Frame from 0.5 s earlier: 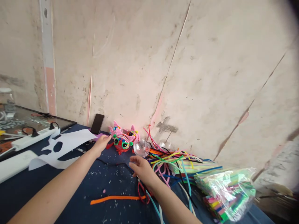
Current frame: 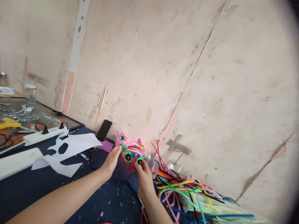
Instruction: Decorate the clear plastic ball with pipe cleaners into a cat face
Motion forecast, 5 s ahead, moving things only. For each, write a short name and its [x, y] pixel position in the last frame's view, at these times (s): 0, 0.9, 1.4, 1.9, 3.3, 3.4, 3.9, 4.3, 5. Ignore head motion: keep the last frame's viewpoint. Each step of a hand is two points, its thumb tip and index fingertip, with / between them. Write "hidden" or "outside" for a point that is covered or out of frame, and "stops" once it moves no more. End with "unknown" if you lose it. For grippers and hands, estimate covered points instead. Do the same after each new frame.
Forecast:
large pink pipe-cleaner cat head: [133, 155] [137, 208] [131, 192] [128, 196] [124, 208] [121, 204] [121, 197] [121, 195] [122, 193]
clear plastic ball: [152, 167] [152, 167] [152, 167] [152, 167] [152, 167] [152, 167] [152, 167] [148, 167] [148, 189]
left hand: [121, 145]/[125, 146] [105, 221]/[109, 214] [120, 205]/[119, 175] unknown

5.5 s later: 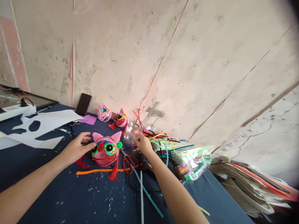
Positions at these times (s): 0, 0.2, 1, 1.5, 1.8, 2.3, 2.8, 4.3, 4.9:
large pink pipe-cleaner cat head: [106, 151] [105, 150] [105, 150] [105, 150] [105, 150] [105, 150] [105, 150] [111, 152] [114, 152]
clear plastic ball: [131, 138] [130, 134] [133, 133] [127, 133] [116, 126] stops
red tassel with cord: hidden hidden hidden hidden hidden hidden [141, 122] [130, 154] [130, 161]
left hand: [96, 142]/[91, 134] [93, 138]/[88, 130] [93, 137]/[90, 130] [93, 137]/[90, 131] [91, 135]/[88, 129] [87, 133]/[86, 133] [91, 135]/[90, 136] [102, 157]/[97, 133] [105, 160]/[110, 150]
right hand: [134, 139]/[135, 137] [133, 139]/[134, 137] [135, 141]/[137, 137] [128, 140]/[127, 134] [130, 133]/[130, 126] [128, 135]/[129, 134] [144, 128]/[144, 129] [128, 151]/[131, 154] [134, 148]/[135, 151]

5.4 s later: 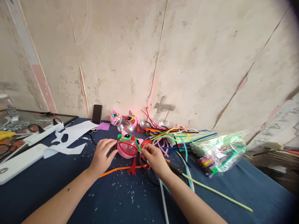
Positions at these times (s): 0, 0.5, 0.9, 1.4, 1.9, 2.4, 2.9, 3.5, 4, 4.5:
large pink pipe-cleaner cat head: [128, 147] [128, 147] [128, 147] [128, 147] [128, 147] [128, 147] [129, 146] [122, 133] [122, 137] [122, 138]
red tassel with cord: [144, 157] [134, 166] [131, 161] [122, 187] [120, 187] [124, 180] [129, 176] [123, 160] [119, 167] [119, 167]
left hand: [116, 150]/[119, 143] [130, 165]/[130, 171] [129, 165]/[129, 169] [129, 170]/[129, 175] [129, 173]/[129, 182] [122, 156]/[120, 164] [128, 139]/[124, 134] [117, 140]/[117, 129] [118, 142]/[117, 134] [116, 142]/[112, 133]
right hand: [140, 150]/[143, 154] [134, 165]/[135, 169] [137, 154]/[142, 164] [129, 168]/[135, 176] [125, 176]/[136, 181] [133, 161]/[137, 167] [136, 150]/[139, 159] [131, 143]/[134, 150] [130, 144]/[131, 149] [130, 146]/[132, 152]

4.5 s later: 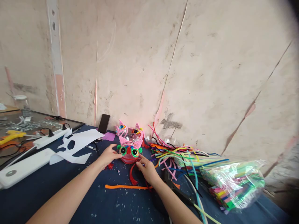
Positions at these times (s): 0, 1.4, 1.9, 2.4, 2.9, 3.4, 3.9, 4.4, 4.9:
large pink pipe-cleaner cat head: [129, 152] [131, 156] [127, 164] [127, 164] [125, 166] [139, 171] [140, 181] [138, 174] [134, 156]
green pipe cleaner: hidden hidden hidden hidden [141, 159] [145, 153] [152, 156] [150, 156] [156, 172]
left hand: [123, 155]/[118, 145] [123, 151]/[120, 146] [111, 140]/[110, 143] [112, 149]/[112, 146] [111, 173]/[120, 158] [128, 167]/[132, 160] [123, 176]/[138, 162] [127, 179]/[136, 157] [127, 154]/[128, 152]
right hand: [136, 162]/[139, 168] [146, 160]/[146, 161] [161, 150]/[159, 152] [170, 148]/[171, 147] [141, 159]/[142, 162] [146, 157]/[147, 160] [152, 160]/[153, 163] [151, 159]/[153, 162] [150, 157]/[153, 159]

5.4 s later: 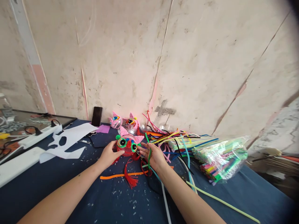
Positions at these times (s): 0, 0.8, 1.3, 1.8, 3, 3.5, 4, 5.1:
green pipe cleaner: [149, 154] [144, 152] [137, 159] [128, 162] [129, 160] stops
left hand: [123, 151]/[120, 141] [115, 142]/[115, 145] [129, 159]/[129, 163] [126, 160]/[124, 168] [127, 160]/[125, 167] [129, 161]/[127, 167] [128, 159]/[127, 163] [128, 157]/[126, 163]
right hand: [146, 141]/[148, 144] [143, 142]/[144, 147] [144, 158]/[143, 164] [133, 162]/[128, 164] [132, 162]/[130, 167] [132, 162]/[129, 167] [132, 161]/[130, 166] [132, 160]/[128, 163]

